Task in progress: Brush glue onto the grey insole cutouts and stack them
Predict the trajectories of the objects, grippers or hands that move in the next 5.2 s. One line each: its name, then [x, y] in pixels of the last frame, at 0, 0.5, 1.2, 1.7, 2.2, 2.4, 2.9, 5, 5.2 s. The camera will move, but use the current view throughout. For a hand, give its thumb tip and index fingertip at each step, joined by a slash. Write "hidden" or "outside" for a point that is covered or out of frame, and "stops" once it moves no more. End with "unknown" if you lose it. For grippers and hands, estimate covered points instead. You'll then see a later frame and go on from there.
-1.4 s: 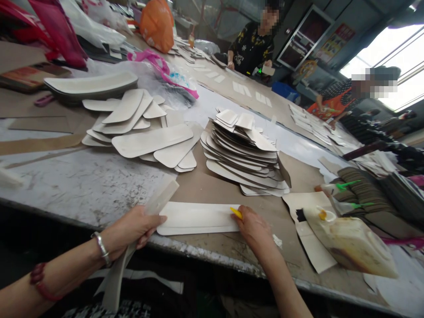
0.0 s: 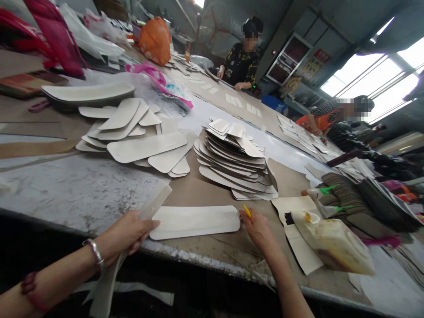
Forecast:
grey insole cutout: [195, 222] [192, 224] [192, 228] [189, 237] [191, 246] [193, 237] [187, 233] [183, 233] [188, 216]
yellow-handled glue brush: [250, 216] [239, 220] [254, 230] [253, 250] [254, 251] [252, 242] [187, 217] [259, 254] [247, 250]
bunch of translucent strips: [132, 233] [127, 237] [119, 234] [114, 241] [114, 243] [115, 245] [124, 240] [95, 248] [94, 254]
left hand: [164, 220]/[144, 234] [160, 221]/[143, 233] [152, 223]/[131, 232] [149, 223]/[118, 242] [154, 222]/[153, 223] [155, 228]/[153, 225] [159, 226]/[158, 228] [123, 210]/[118, 224] [118, 215]/[110, 235]
right hand: [242, 211]/[242, 219] [232, 218]/[233, 224] [238, 221]/[242, 237] [244, 235]/[244, 251] [240, 238]/[243, 256] [240, 230]/[243, 247] [186, 209]/[187, 204] [238, 232]/[238, 235] [225, 231]/[229, 238]

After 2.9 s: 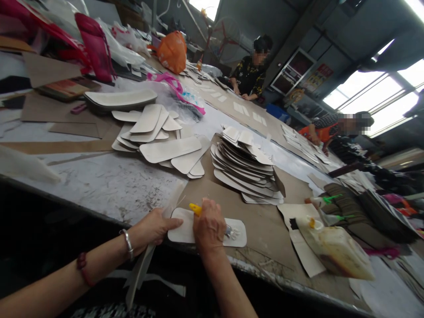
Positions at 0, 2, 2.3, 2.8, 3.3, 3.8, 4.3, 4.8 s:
grey insole cutout: [207, 229] [212, 225] [210, 213] [204, 221] [214, 219] [209, 224] [214, 226] [212, 227]
yellow-handled glue brush: [204, 215] [276, 247] [265, 243] [257, 244] [250, 219] [271, 252] [254, 260] [231, 253]
bunch of translucent strips: [156, 230] [144, 232] [145, 237] [147, 230] [189, 223] [191, 222] [194, 219] [190, 213]
left hand: [186, 220]/[181, 222] [166, 202]/[156, 215] [165, 206]/[151, 223] [171, 198]/[164, 212] [193, 228]/[191, 225] [195, 228]/[197, 225] [196, 222]/[197, 223] [200, 219]/[198, 224]
right hand: [204, 208]/[204, 204] [258, 227]/[255, 232] [246, 226]/[246, 234] [237, 231]/[238, 241] [243, 213]/[248, 225] [271, 235]/[254, 235] [270, 251]/[248, 248] [237, 242]/[232, 247]

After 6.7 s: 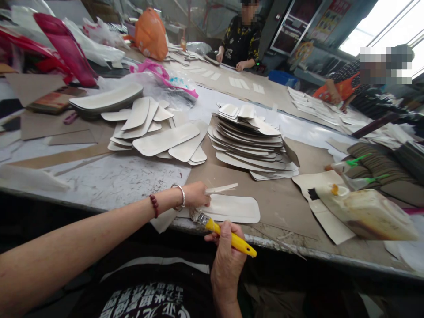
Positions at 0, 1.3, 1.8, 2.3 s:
yellow-handled glue brush: [227, 235] [262, 209] [269, 213] [237, 202]
bunch of translucent strips: [195, 196] [151, 210] [160, 224] [164, 224]
left hand: [207, 202]/[208, 207] [177, 197]/[172, 203] [190, 208]/[178, 212] [189, 209]/[178, 216]
right hand: [228, 224]/[223, 228] [251, 204]/[256, 216] [264, 209]/[266, 216] [231, 194]/[229, 189]

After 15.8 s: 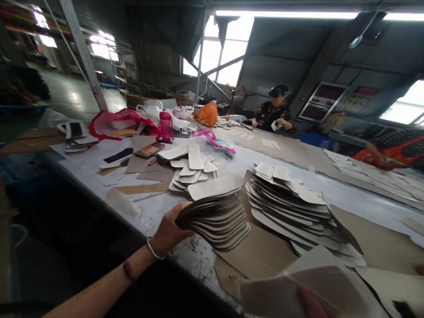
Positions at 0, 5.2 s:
curved stack of grey insole cutouts: [215, 214] [258, 264]

